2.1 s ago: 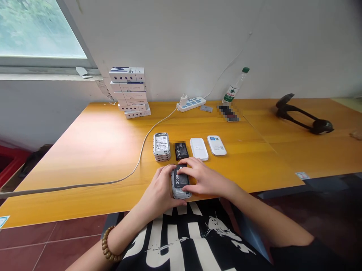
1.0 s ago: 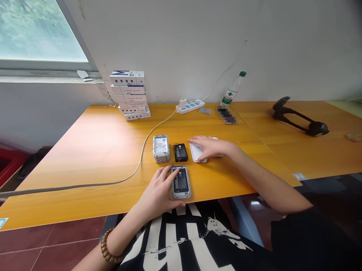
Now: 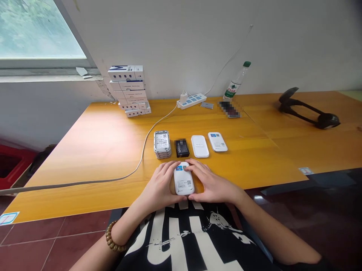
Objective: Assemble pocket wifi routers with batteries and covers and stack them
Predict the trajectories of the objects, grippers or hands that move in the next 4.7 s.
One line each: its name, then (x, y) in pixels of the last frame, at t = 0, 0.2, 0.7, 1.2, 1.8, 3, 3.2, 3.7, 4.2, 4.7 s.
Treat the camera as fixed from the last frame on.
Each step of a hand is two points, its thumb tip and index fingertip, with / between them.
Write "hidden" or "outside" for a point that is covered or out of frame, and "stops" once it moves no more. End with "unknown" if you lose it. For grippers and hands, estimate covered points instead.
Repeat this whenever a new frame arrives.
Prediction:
pocket wifi router body: (184, 181) (187, 183) (188, 184) (181, 170) (204, 160) (219, 140) stops
pocket wifi router body: (162, 142) (162, 142) (162, 142) (162, 142) (162, 142) (182, 180) (186, 182) (185, 185) (185, 185) (186, 182)
black battery: (182, 147) (182, 147) (182, 147) (182, 147) (182, 147) (182, 147) (182, 148) (186, 172) (184, 180) (185, 177)
white router cover: (183, 179) (187, 181) (187, 187) (181, 170) (204, 158) (219, 138) stops
left hand: (184, 196)/(183, 163) (186, 198)/(185, 169) (180, 177)/(181, 177) (181, 179)/(182, 181) (187, 177)/(183, 187) (184, 202)/(186, 166) (191, 206)/(189, 173) (183, 199)/(181, 173) (183, 197)/(183, 169) (183, 198)/(185, 167)
right hand: (189, 197)/(183, 170) (188, 171)/(184, 164) (185, 179)/(190, 184) (182, 185)/(180, 184) (206, 173)/(195, 141) (195, 152)/(189, 134) (184, 158)/(175, 143) (189, 184)/(181, 168) (188, 191)/(178, 182) (188, 184)/(179, 177)

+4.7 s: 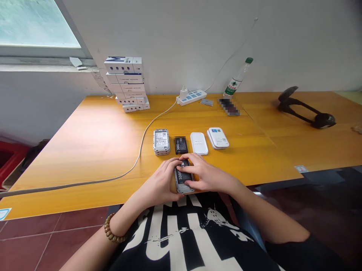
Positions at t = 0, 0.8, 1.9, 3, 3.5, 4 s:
pocket wifi router body: (184, 179) (188, 177) (187, 178) (185, 180) (180, 167) (188, 177)
white router cover: (199, 143) (198, 145) (187, 177) (186, 181) (180, 167) (188, 177)
left hand: (181, 195)/(183, 164) (184, 195)/(187, 165) (186, 195)/(185, 160) (185, 180)/(180, 179) (178, 170)/(177, 178) (186, 166)/(177, 184)
right hand: (186, 181)/(177, 173) (199, 156)/(187, 135) (191, 197)/(183, 161) (190, 171)/(190, 178) (181, 185)/(180, 188) (190, 196)/(179, 156)

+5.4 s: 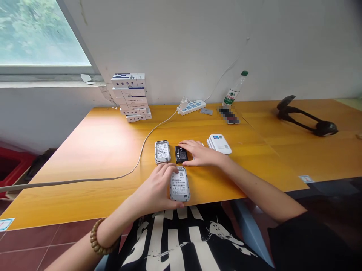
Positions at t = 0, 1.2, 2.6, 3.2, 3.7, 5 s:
pocket wifi router body: (179, 184) (183, 185) (183, 184) (186, 186) (182, 190) (222, 143)
black battery: (181, 154) (182, 183) hidden hidden hidden hidden
white router cover: (200, 144) (200, 144) (183, 183) (186, 185) (182, 190) (222, 142)
left hand: (181, 205)/(179, 174) (186, 201)/(182, 171) (186, 203)/(181, 164) (186, 201)/(186, 174) (179, 179)/(176, 184) (169, 164)/(166, 142)
right hand: (182, 164)/(175, 147) (190, 200)/(180, 189) (187, 200)/(181, 177) (186, 173)/(182, 169) (183, 187)/(185, 187) (223, 155)/(216, 129)

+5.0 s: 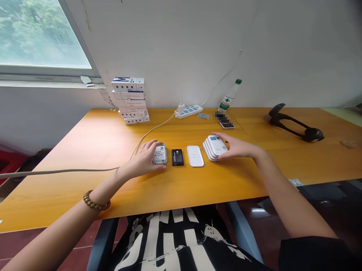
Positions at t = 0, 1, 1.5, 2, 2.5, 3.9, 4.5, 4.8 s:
pocket wifi router body: (160, 153) (177, 188) (179, 193) (180, 190) (182, 187) (182, 187) (180, 185) (174, 184)
black battery: (178, 157) (178, 157) (178, 185) (180, 187) (182, 185) hidden hidden hidden
white router cover: (195, 156) (195, 156) (195, 156) (195, 156) (192, 158) (181, 186) (180, 185) (174, 184)
left hand: (165, 166)/(163, 145) (181, 212)/(179, 178) (180, 210)/(177, 175) (182, 206)/(182, 174) (180, 206)/(183, 177) (182, 206)/(182, 171) (179, 198)/(174, 169) (170, 171)/(169, 179)
right hand: (218, 158)/(211, 133) (178, 165)/(174, 151) (179, 196)/(173, 182) (181, 203)/(173, 184) (194, 172)/(184, 148) (189, 205)/(180, 183) (181, 178)/(179, 182) (174, 196)/(174, 191)

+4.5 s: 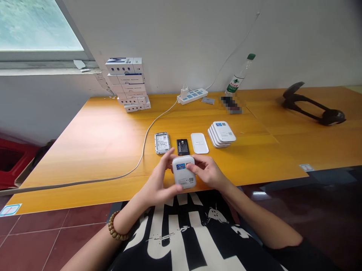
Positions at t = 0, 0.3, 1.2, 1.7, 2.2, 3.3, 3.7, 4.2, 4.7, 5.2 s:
pocket wifi router body: (184, 172) (178, 171) (227, 129) stops
pocket wifi router body: (162, 143) (162, 143) (162, 143) (163, 144) (172, 158) (180, 159) (179, 161) (179, 167) (180, 166) (183, 167)
black battery: (183, 147) (183, 147) (183, 147) (183, 147) (183, 148) (181, 157) (179, 159) (175, 166) hidden hidden
white router cover: (184, 172) (179, 171) (228, 128) stops
white router cover: (200, 143) (200, 143) (200, 143) (200, 143) (200, 143) (200, 143) (196, 143) (181, 156) (179, 165) (184, 168)
left hand: (184, 184)/(179, 156) (174, 158)/(173, 166) (183, 157)/(182, 149) (165, 157)/(165, 133) (175, 174)/(174, 145) (181, 173)/(180, 148) (180, 177)/(179, 152) (182, 180)/(175, 145) (184, 182)/(177, 149) (182, 180)/(183, 154)
right hand: (185, 165)/(184, 169) (178, 182)/(179, 177) (225, 145)/(217, 114) (225, 144)/(217, 116) (191, 155)/(181, 138) (183, 174)/(176, 158) (194, 157)/(190, 137) (185, 175)/(184, 150) (182, 183)/(177, 152) (182, 170)/(181, 149)

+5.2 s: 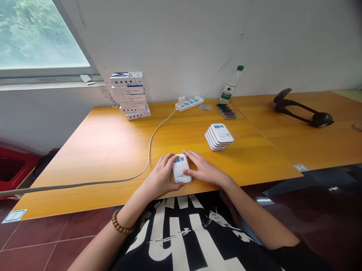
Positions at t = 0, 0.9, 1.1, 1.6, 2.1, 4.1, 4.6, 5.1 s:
pocket wifi router body: (182, 169) (180, 170) (180, 163) (177, 170) (223, 128) (168, 121) (167, 118) (168, 116)
white router cover: (182, 168) (179, 170) (180, 164) (177, 170) (223, 127) (167, 118) (166, 113) (166, 109)
left hand: (182, 183)/(181, 158) (182, 173)/(181, 170) (182, 170)/(182, 172) (174, 160)/(170, 173) (183, 170)/(185, 173) (158, 117)/(167, 116) (157, 116)/(165, 113) unknown
right hand: (181, 172)/(179, 153) (184, 161)/(184, 165) (181, 165)/(180, 163) (177, 189)/(174, 155) (222, 143)/(215, 118) (167, 115)/(161, 118) (164, 114)/(161, 115) (165, 109)/(164, 115)

